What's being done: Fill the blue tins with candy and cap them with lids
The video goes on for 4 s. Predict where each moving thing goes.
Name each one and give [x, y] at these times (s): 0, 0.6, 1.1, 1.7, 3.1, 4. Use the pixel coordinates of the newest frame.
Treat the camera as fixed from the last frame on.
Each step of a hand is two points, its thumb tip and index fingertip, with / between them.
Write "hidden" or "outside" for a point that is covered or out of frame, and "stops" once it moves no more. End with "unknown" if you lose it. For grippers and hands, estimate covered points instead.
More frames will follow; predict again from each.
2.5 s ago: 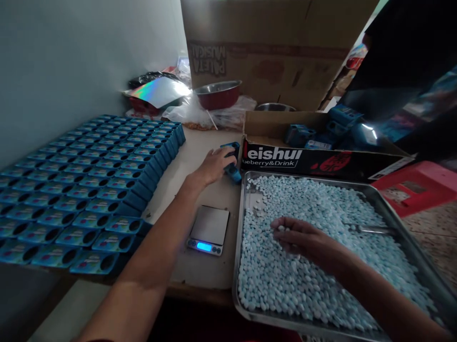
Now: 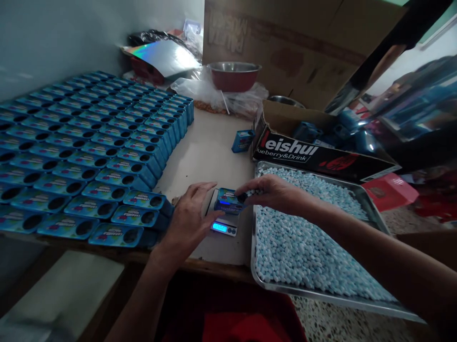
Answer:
blue candy tin: [228, 201] [228, 201] [228, 201] [228, 201] [198, 180] hidden
blue candy tin: [243, 142] [243, 142] [243, 142] [243, 142] [243, 142] [237, 151]
left hand: [221, 209]/[217, 184] [221, 210]/[218, 189] [222, 208]/[219, 190] [221, 208]/[220, 186] [197, 183]/[205, 171] [168, 199]/[186, 190]
right hand: [245, 203]/[235, 199] [241, 206]/[232, 196] [240, 205]/[233, 196] [291, 207]/[284, 198] [262, 159]/[254, 164] [243, 148]/[249, 150]

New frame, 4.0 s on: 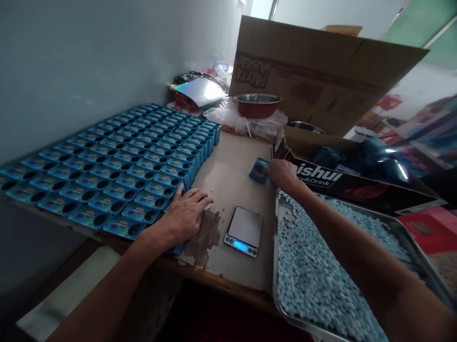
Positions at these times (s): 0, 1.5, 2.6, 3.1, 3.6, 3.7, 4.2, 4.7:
blue candy tin: [260, 171] [252, 217] stops
left hand: [199, 211]/[214, 204] [238, 227]/[240, 216] [234, 226]/[235, 213] [240, 225]/[238, 210] [239, 225]/[236, 206] [239, 224]/[237, 205] [241, 225]/[242, 203] [238, 224]/[237, 203]
right hand: [267, 169]/[272, 171] [313, 236]/[316, 230] [269, 213]/[266, 221] [295, 239]/[288, 231] [311, 244]/[307, 242] [314, 239]/[310, 237] [302, 228]/[292, 220] [267, 214]/[263, 214]

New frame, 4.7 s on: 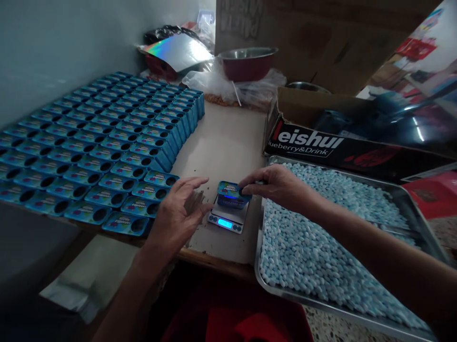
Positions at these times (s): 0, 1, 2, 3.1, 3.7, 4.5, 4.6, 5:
left hand: [211, 204]/[209, 180] [225, 197]/[226, 175] [215, 200]/[223, 175] [216, 208]/[220, 180] [214, 209]/[220, 185] [206, 206]/[208, 184] stops
right hand: [242, 191]/[239, 190] [300, 194]/[293, 196] [247, 195]/[245, 195] [293, 221]/[289, 221] [285, 214]/[285, 213] [246, 189]/[238, 189] [246, 189]/[237, 187] [258, 179]/[260, 178]

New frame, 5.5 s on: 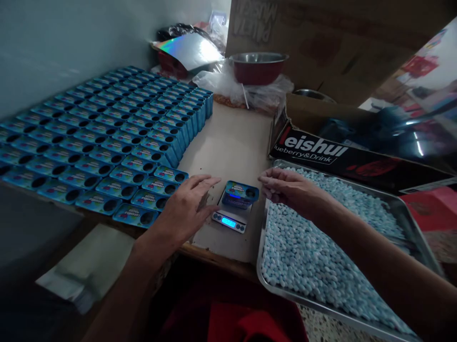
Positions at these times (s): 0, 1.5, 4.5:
blue candy tin: [240, 196] [239, 196] [177, 168]
left hand: [217, 203]/[220, 180] [229, 199]/[233, 176] unknown
right hand: [261, 179]/[262, 185] [250, 179]/[253, 187] outside/[442, 201]

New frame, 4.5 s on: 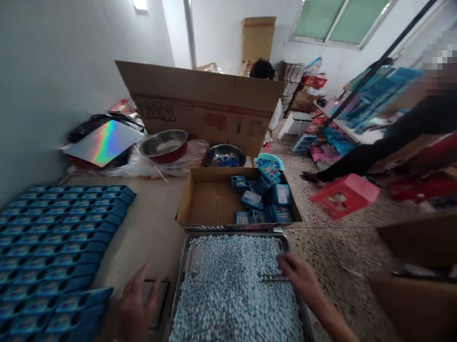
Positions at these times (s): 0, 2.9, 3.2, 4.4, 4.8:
narrow metal scoop: [274, 278] [301, 280] [255, 275] [257, 293] [292, 301]
blue candy tin: hidden [193, 275] [198, 273] [233, 284] [225, 285]
right hand: [280, 263]/[276, 265] [317, 284]/[305, 280] [269, 282]/[260, 279] [273, 294]/[266, 302] [315, 311]/[304, 308]

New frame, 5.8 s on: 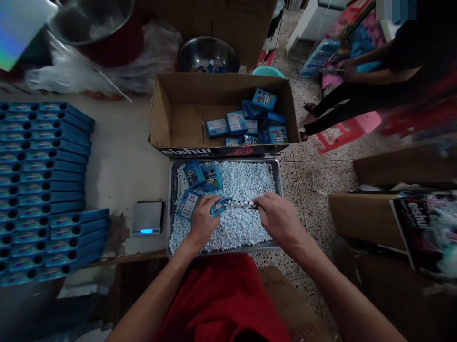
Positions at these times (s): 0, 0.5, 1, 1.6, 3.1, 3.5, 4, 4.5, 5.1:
narrow metal scoop: [241, 204] [274, 204] [242, 207] [243, 205] [239, 210] [268, 213] [244, 212] [235, 213] [246, 208]
blue candy tin: [220, 206] [222, 206] [204, 211] [221, 209] [214, 214] [217, 211] [209, 213] stops
left hand: [217, 212]/[225, 199] [216, 211]/[226, 200] [202, 217]/[206, 204] [215, 214]/[223, 203] [209, 219]/[215, 208] [216, 217]/[217, 207] [205, 220]/[211, 209] [202, 224]/[210, 211] [210, 220]/[209, 209]
right hand: [260, 204]/[252, 207] [290, 205]/[282, 205] [257, 205]/[253, 206] [265, 207]/[254, 208] [259, 211]/[249, 213] [288, 214]/[280, 215] [250, 209]/[245, 210] [258, 211]/[250, 212] [256, 215]/[255, 213]

